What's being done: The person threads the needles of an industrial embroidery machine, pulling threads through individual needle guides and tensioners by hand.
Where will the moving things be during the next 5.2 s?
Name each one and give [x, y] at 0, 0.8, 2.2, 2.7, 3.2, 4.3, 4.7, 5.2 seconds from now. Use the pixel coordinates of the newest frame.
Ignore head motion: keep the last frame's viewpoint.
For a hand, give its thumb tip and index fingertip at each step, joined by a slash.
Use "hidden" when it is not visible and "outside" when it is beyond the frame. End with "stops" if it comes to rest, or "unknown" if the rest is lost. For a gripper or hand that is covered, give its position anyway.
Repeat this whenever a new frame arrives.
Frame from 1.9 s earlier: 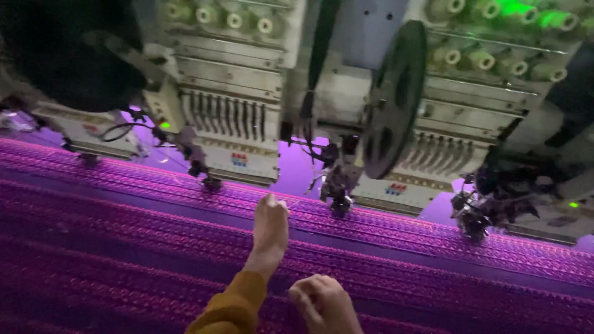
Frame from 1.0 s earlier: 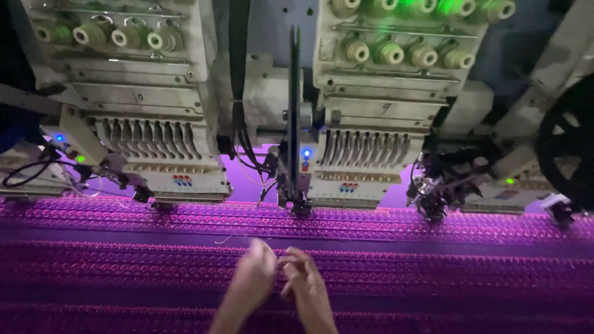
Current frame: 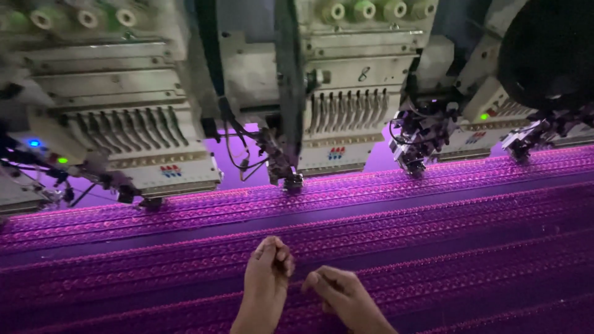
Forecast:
bunch of thin pink thread: hidden [318, 180] [366, 178] [310, 195] [323, 183] [350, 189] [360, 191] [350, 204]
left hand: [275, 241]/[280, 248] [295, 238]/[303, 243] [322, 202]/[327, 215] [311, 202]/[313, 207] [312, 233]/[312, 230] [372, 242]/[372, 227] [350, 231]/[357, 228] [326, 225]/[331, 226]
right hand: [310, 279]/[303, 290] [320, 178]/[324, 175] [367, 178]/[365, 178] [329, 180]/[338, 177] [323, 181]/[334, 176] [346, 187]/[341, 198] [367, 168]/[364, 170] [360, 171]/[358, 175]

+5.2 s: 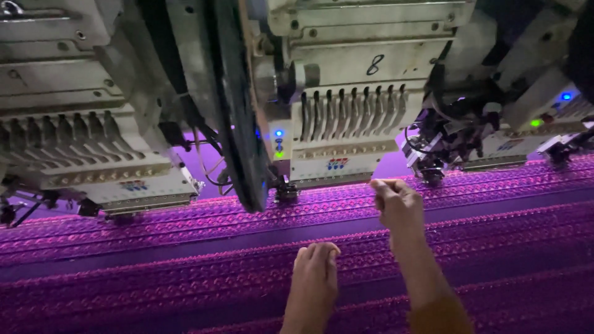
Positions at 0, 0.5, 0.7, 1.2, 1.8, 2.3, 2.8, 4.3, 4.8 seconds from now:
bunch of thin pink thread: [362, 227] [355, 232] [359, 227] [366, 224] [351, 220] [351, 222] [341, 219] [280, 221] [281, 222]
left hand: [331, 255]/[338, 254] [327, 249]/[337, 255] [330, 242]/[339, 248] [335, 239]/[347, 234] [337, 236]/[344, 234] [331, 245]/[341, 241] [337, 239]/[344, 245] [272, 223]/[279, 203] [259, 213]/[271, 208]
right hand: [376, 186]/[374, 190] [370, 186]/[367, 191] [374, 184]/[373, 190] [388, 184]/[386, 187] [359, 190]/[357, 193] [363, 179]/[361, 188] [341, 212]/[341, 215] [334, 228]/[330, 227] [328, 237]/[324, 235]

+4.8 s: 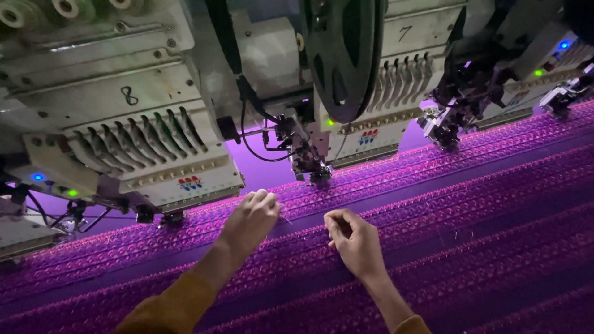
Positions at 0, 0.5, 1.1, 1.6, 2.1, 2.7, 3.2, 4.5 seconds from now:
bunch of thin pink thread: [283, 217] [258, 199] [300, 211] [306, 216] [357, 206] [407, 241] hidden outside
left hand: [261, 211]/[271, 205] [263, 201]/[269, 203] [307, 215]/[313, 215] [311, 219]/[315, 219] [350, 211]/[361, 200] [374, 224]/[388, 218] [418, 237]/[427, 250] outside
right hand: [327, 222]/[324, 220] [334, 220]/[330, 216] [356, 168]/[365, 164] [347, 178]/[344, 181] [377, 260]/[365, 264] [370, 148]/[379, 157] [431, 209]/[382, 266] outside

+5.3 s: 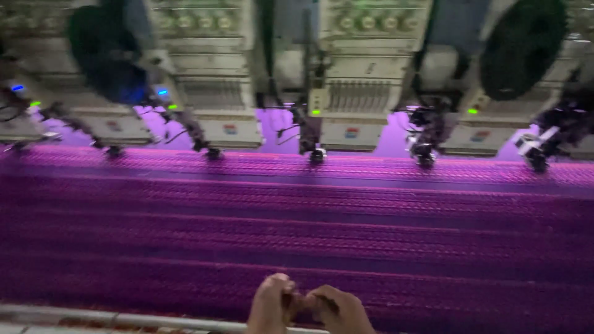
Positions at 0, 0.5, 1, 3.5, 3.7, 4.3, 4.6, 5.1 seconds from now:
bunch of thin pink thread: [299, 295] [294, 268] [302, 265] hidden hidden hidden hidden hidden
left hand: [289, 284]/[282, 288] [278, 268]/[282, 256] [291, 259]/[288, 262] [244, 252]/[244, 253] [233, 245]/[236, 249] [246, 263]/[246, 264] [232, 251]/[234, 255] [234, 265]/[233, 268]
right hand: [311, 301]/[308, 300] [315, 283]/[309, 276] [312, 270]/[311, 245] [278, 275]/[277, 265] [261, 266]/[263, 256] [266, 253]/[265, 259] [260, 257]/[259, 253] [255, 268]/[254, 266]

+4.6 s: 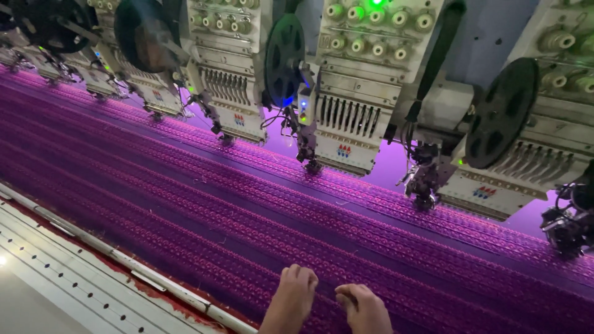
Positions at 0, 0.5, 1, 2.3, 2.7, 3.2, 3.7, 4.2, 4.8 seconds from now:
bunch of thin pink thread: hidden hidden hidden [215, 212] [206, 215] [199, 209] [199, 213] [197, 208] [204, 211]
left hand: [314, 280]/[314, 284] [314, 298]/[311, 299] [264, 272]/[267, 269] [210, 197]/[210, 198] [189, 185]/[192, 189] [188, 184]/[188, 181] [227, 219]/[230, 220] [231, 218]/[239, 211] [219, 199]/[219, 204]
right hand: [340, 297]/[338, 290] [328, 305]/[326, 300] [287, 287]/[290, 294] [220, 208]/[222, 213] [224, 206]/[216, 212] [228, 207]/[219, 210] [252, 234]/[241, 229] [254, 223]/[247, 224] [255, 223]/[250, 224]

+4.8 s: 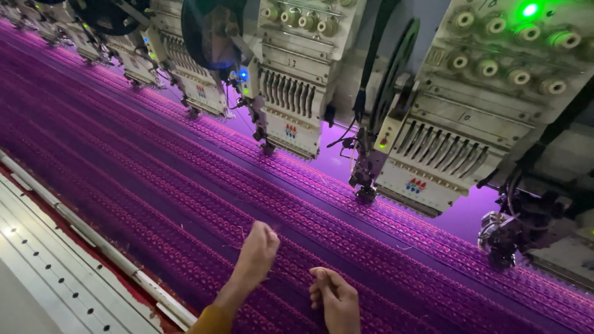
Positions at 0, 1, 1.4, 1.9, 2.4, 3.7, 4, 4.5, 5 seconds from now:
bunch of thin pink thread: [255, 246] [261, 258] [263, 257] [254, 246] [396, 291] [352, 267] [348, 270] hidden hidden
short pale thread scrap: [406, 248] [406, 248] [406, 248] [406, 248] [406, 248] [406, 248] [406, 248] [406, 248] [375, 223]
left hand: [274, 232]/[273, 238] [302, 310]/[279, 267] [309, 316]/[279, 268] [256, 273]/[263, 249] [394, 291]/[399, 286] [350, 265]/[346, 268] [344, 262]/[347, 259] [341, 217]/[341, 220] [346, 214]/[346, 216]
right hand: [319, 273]/[309, 271] [319, 274]/[310, 273] [319, 277]/[309, 277] [322, 323]/[317, 322] [442, 325]/[438, 317] [356, 275]/[353, 272] [354, 275]/[352, 273] [360, 265]/[359, 263] [359, 262]/[357, 265]

